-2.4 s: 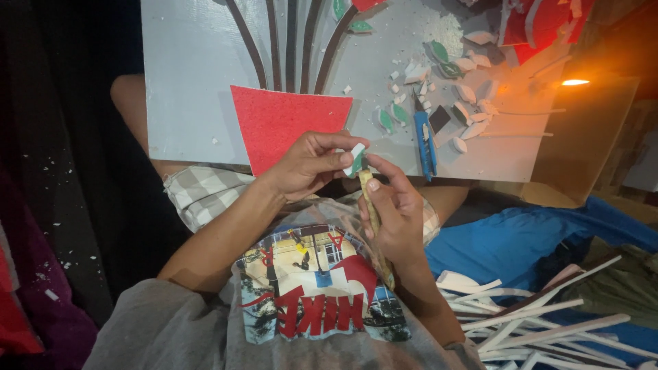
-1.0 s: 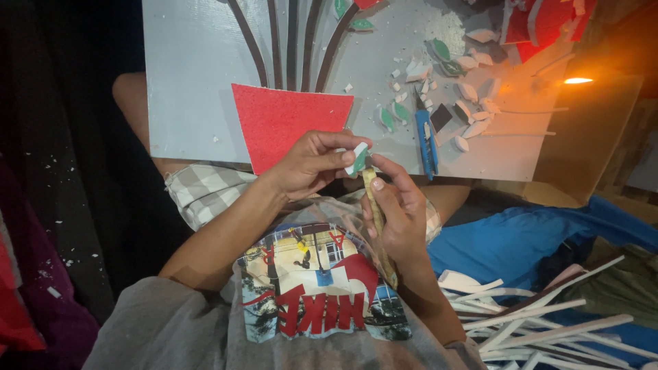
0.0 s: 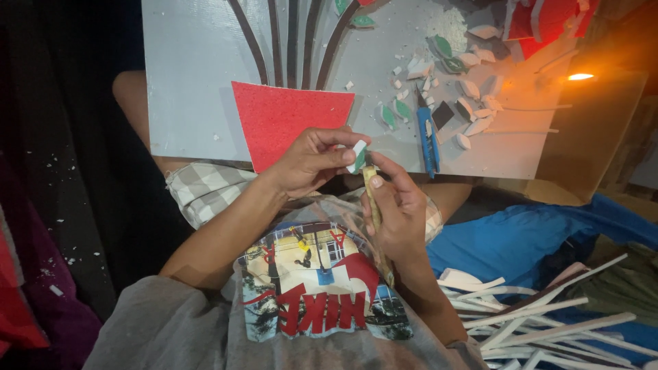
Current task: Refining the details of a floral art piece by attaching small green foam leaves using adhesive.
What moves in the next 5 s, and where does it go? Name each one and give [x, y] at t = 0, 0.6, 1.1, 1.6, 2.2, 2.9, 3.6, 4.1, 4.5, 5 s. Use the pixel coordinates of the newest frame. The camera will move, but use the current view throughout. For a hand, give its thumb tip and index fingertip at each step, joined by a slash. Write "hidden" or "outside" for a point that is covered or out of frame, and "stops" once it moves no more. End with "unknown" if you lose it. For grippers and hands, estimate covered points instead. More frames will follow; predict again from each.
small green and white foam leaf: [358, 156] [360, 158] [359, 156] [358, 153] [359, 155] [338, 123] [339, 121] [339, 118] [340, 121] [346, 132]
wooden-handled craft tool: [377, 220] [382, 223] [382, 226] [384, 228] [383, 227] [377, 141] [386, 134] stops
blue utility knife: [427, 135] [427, 135] [427, 135] [427, 135] [427, 135] [427, 135] [416, 126] [388, 174] [372, 173] [378, 184]
left hand: [353, 155]/[364, 138] [355, 154]/[366, 139] [354, 153]/[365, 137] [349, 149]/[362, 133] [353, 153]/[363, 136] [329, 122]/[336, 105] [331, 119]/[341, 100] [329, 118]/[337, 99] [330, 120]/[340, 101] [340, 137]/[349, 118]
right hand: [377, 180]/[372, 154] [378, 183]/[373, 155] [376, 187]/[371, 154] [378, 188]/[370, 153] [376, 186]/[368, 154] [368, 148]/[380, 136] [413, 139]/[426, 122] [395, 174]/[402, 148] [384, 173]/[388, 153] [392, 193]/[386, 187]

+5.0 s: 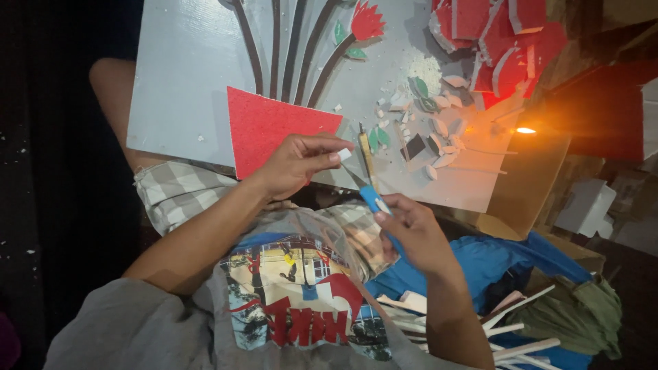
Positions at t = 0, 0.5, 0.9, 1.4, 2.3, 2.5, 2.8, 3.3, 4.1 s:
small green and white foam leaf: [343, 155] [345, 155] [348, 157] [349, 161] [350, 166] [349, 169] [356, 163] [365, 153] [348, 128]
blue utility knife: [376, 205] [379, 208] [379, 209] [418, 200] [391, 207] [413, 200] [405, 169] [403, 148] [395, 154]
left hand: [337, 159]/[347, 142] [339, 152]/[351, 136] [345, 158]/[354, 140] [348, 160]/[359, 140] [347, 167]/[356, 152] [346, 167]/[358, 151] [354, 171]/[362, 150] [367, 138]/[375, 136] [349, 136]/[347, 116]
right hand: [380, 215]/[373, 209] [380, 222]/[376, 210] [380, 222]/[376, 211] [420, 206]/[414, 197] [393, 219]/[392, 207] [413, 208]/[411, 198] [403, 178]/[414, 171] [406, 155]/[417, 144] [384, 163]/[396, 154]

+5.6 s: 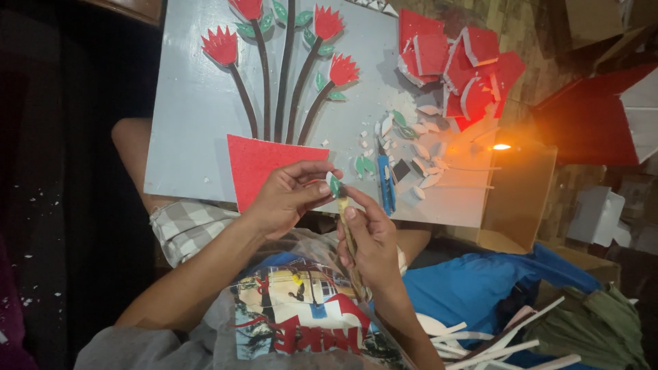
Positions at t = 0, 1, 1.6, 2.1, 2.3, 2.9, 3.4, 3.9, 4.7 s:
wooden-handled craft tool: [350, 242] [350, 245] [350, 249] [358, 256] [358, 258] [358, 258] [357, 258] [355, 259] [359, 262]
right hand: [352, 209]/[345, 189] [350, 212]/[345, 191] [346, 214]/[343, 189] [353, 218]/[346, 198] [354, 219]/[347, 199] [354, 219]/[347, 199] [353, 219]/[347, 199] [351, 219]/[346, 197] [355, 223]/[349, 200]

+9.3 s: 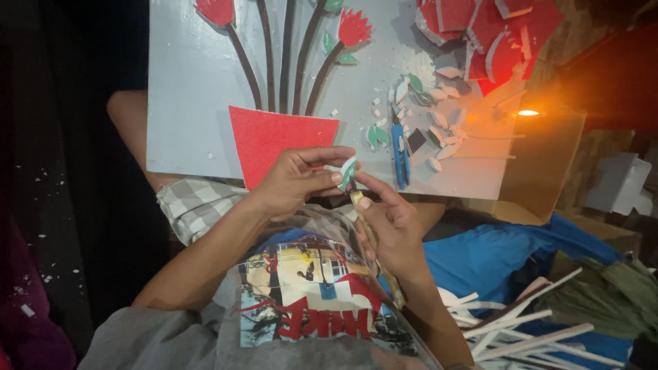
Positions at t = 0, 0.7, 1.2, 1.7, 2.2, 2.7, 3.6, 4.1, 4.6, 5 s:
small green and white foam leaf: [347, 173] [339, 163] [351, 157] [350, 164] [350, 168] [346, 169] [347, 173] [345, 174] [348, 178] [347, 182]
left hand: [339, 178]/[347, 152] [341, 161]/[340, 142] [347, 157]/[348, 135] [344, 166]/[346, 143] [345, 171]/[346, 145] [342, 172]/[343, 148] [340, 174]/[342, 150] [342, 176]/[343, 152] [341, 176]/[348, 154] [339, 178]/[347, 159]
right hand: [365, 201]/[357, 175] [374, 203]/[365, 180] [377, 190]/[367, 169] [374, 191]/[367, 167] [371, 192]/[363, 170] [366, 194]/[360, 169] [369, 198]/[361, 172] [364, 201]/[359, 173] [375, 204]/[362, 179] [368, 206]/[358, 183]

